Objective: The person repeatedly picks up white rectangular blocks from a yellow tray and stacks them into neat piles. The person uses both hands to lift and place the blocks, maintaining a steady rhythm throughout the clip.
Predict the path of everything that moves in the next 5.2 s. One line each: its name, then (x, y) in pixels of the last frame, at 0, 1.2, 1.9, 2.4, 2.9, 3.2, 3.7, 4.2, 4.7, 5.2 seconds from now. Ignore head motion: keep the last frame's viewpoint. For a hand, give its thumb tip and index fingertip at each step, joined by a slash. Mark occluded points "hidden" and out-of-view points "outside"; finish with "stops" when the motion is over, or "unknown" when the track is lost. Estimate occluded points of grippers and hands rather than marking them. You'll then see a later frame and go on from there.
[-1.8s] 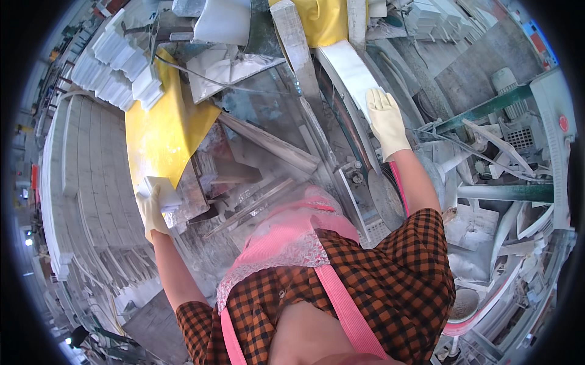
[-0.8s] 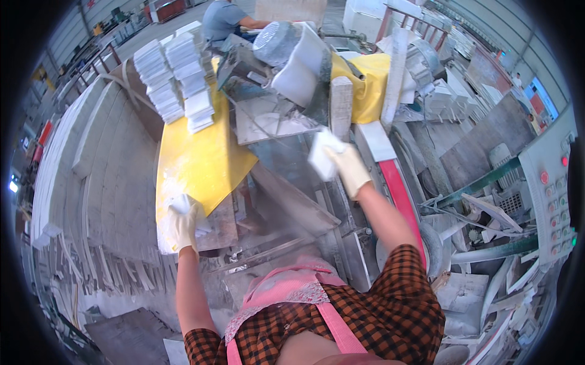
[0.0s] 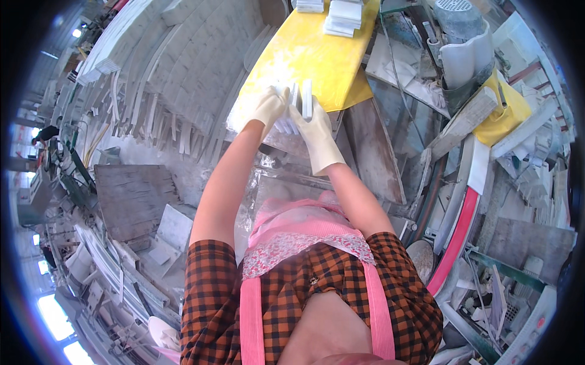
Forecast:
small stack of white marble tiles: (284, 99) (269, 108) (336, 9) (351, 2) outside (348, 1) (351, 4) (348, 4) (342, 2) (342, 2)
left hand: (293, 87)/(276, 91) (259, 111)/(268, 111) (326, 4)/(329, 11) outside/(343, 8) outside/(336, 5) outside/(334, 5) outside/(335, 5) outside/(336, 5) (304, 51)/(309, 53) (334, 167)/(329, 162)
right hand: (287, 109)/(302, 97) (310, 109)/(314, 92) (306, 111)/(311, 94) (305, 113)/(310, 96) (304, 114)/(308, 97) (363, 51)/(369, 31) (365, 18)/(362, 25) (360, 22)/(359, 25) (413, 184)/(414, 184) (416, 244)/(419, 245)

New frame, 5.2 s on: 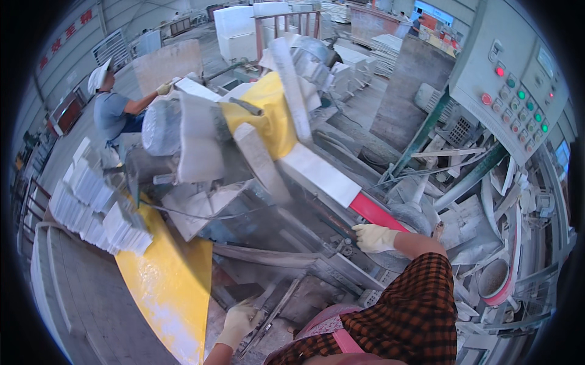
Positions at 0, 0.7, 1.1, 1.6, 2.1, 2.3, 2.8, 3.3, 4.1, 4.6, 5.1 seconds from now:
left hand: (260, 313)/(254, 314) (250, 307)/(245, 309) (238, 299)/(231, 291) (199, 346)/(187, 343) (194, 322)/(179, 314) (197, 313)/(183, 305) (202, 312)/(188, 307) (200, 309)/(188, 307) (199, 312)/(187, 307) (203, 308)/(194, 306) (202, 313)/(193, 310)
right hand: (363, 248)/(365, 245) (355, 247)/(358, 245) (352, 235)/(353, 231) (347, 231)/(349, 227) (349, 232)/(351, 226) (353, 232)/(354, 227) (354, 232)/(356, 228) (347, 235)/(352, 230) (276, 251)/(281, 247) (320, 239)/(325, 236) (355, 233)/(361, 233)

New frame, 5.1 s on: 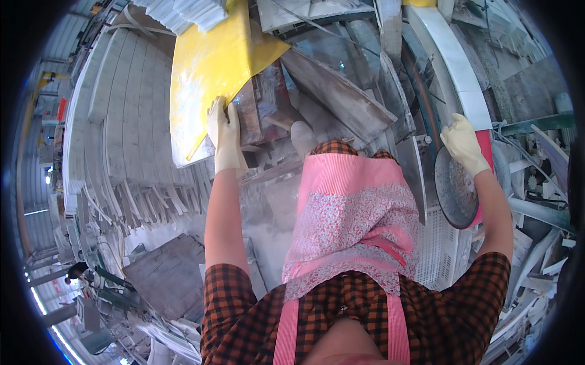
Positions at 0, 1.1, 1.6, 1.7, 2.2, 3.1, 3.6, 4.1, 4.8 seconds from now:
white square marble tile: (476, 117) (476, 117) (476, 117) (476, 117) (476, 117) (476, 117) (476, 117) (476, 117) (505, 177)
right hand: (444, 133)/(449, 139) (445, 126)/(448, 124) (444, 125)/(447, 128) (444, 125)/(448, 128) (442, 132)/(446, 133) (436, 129)/(437, 129) (432, 131)/(437, 132) (434, 131)/(436, 130) (465, 174)/(482, 144)

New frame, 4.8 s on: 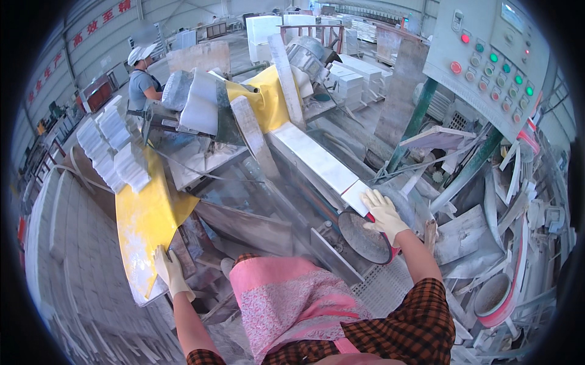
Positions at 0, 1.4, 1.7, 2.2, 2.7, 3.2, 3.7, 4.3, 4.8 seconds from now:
white square marble tile: (361, 198) (312, 151) (176, 216) (151, 266) (145, 267) stops
left hand: (169, 251)/(160, 246) (168, 251)/(160, 246) (184, 254)/(159, 243) (164, 259)/(162, 259) (150, 269)/(152, 269) stops
right hand: (365, 223)/(362, 194) (309, 160)/(315, 159) (175, 216)/(181, 218) (161, 270)/(160, 255) (322, 192)/(323, 170) (327, 194)/(328, 173) (325, 193)/(330, 175) (335, 185)/(333, 184) (336, 185)/(336, 187)

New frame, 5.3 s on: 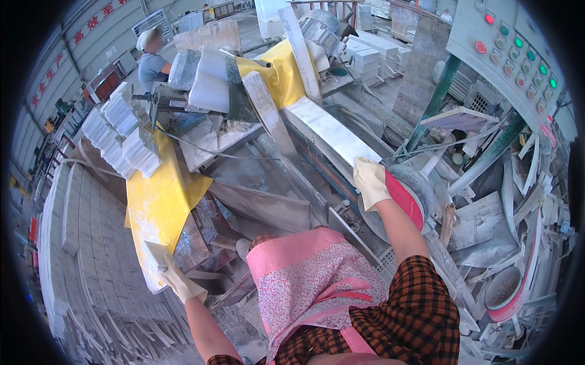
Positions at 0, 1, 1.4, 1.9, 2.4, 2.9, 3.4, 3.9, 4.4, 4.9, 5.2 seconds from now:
white square marble tile: (366, 157) (366, 157) (366, 157) (366, 157) (366, 157) (366, 157) (379, 172) (377, 172) (358, 149) (294, 134) (170, 226)
right hand: (356, 166)/(358, 167) (360, 168)/(363, 169) (363, 171)/(366, 172) (366, 174)/(368, 173) (369, 177)/(370, 174) (372, 180)/(372, 174) (368, 188)/(366, 161) (374, 183)/(372, 163) (358, 162)/(351, 145) (306, 139)/(310, 134) (174, 217)/(177, 215)

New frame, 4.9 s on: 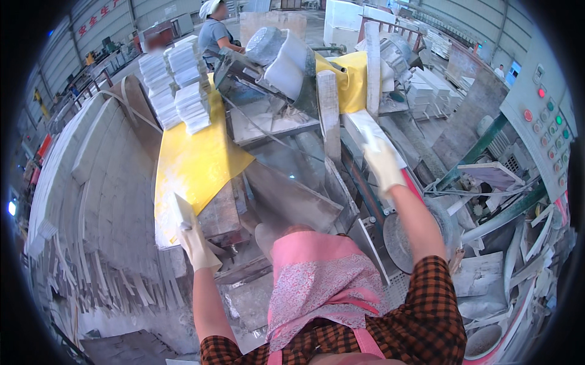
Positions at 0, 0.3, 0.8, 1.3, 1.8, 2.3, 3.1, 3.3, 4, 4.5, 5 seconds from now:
white square marble tile: (183, 211) (185, 208) (188, 204) (185, 205) (184, 205) (183, 203) (184, 203) (185, 202) (181, 204) (186, 196) (186, 196)
white square marble tile: (370, 139) (214, 186) (183, 207) (188, 208) (186, 211) (184, 210) (186, 209) (186, 209) (181, 215) (184, 209) (184, 209)
left hand: (191, 214)/(186, 217) (197, 217)/(182, 209) (214, 210)/(180, 208) (198, 211)/(185, 215) (198, 211)/(186, 215) (199, 210)/(187, 211) (199, 210)/(188, 212) (199, 211)/(188, 212) (196, 206)/(189, 212) (203, 204)/(194, 209) (202, 206)/(192, 209)
right hand: (364, 148)/(367, 146) (218, 179)/(218, 179) (186, 216)/(187, 202) (363, 176)/(364, 162) (386, 192)/(382, 172) (383, 188)/(381, 185) (377, 189)/(382, 189) (378, 189)/(382, 188) (361, 184)/(365, 182) (353, 184)/(357, 181) (361, 184)/(364, 180)

